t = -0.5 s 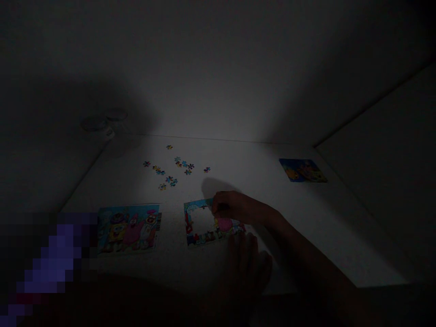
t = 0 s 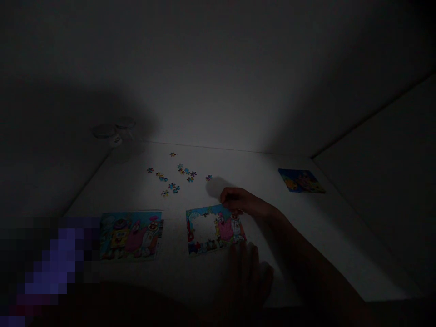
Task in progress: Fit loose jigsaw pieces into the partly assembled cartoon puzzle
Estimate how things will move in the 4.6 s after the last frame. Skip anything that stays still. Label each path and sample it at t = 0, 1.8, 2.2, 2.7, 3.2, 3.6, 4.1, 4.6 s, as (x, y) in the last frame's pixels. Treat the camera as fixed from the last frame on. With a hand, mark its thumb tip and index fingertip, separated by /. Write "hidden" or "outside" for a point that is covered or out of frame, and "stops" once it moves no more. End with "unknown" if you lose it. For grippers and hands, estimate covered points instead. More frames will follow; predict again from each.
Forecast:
small jigsaw piece: (208, 177) (214, 197) (212, 211) (212, 211) (212, 211) (216, 212) (214, 212) hidden
left hand: (264, 287)/(269, 267) (255, 279)/(261, 258) (264, 288)/(271, 267) stops
right hand: (224, 207)/(223, 204) (215, 195)/(213, 195) (216, 213)/(211, 213) (215, 215)/(210, 214) (215, 212)/(211, 211) (217, 214)/(213, 213) (218, 214)/(213, 215) (221, 212)/(215, 217)

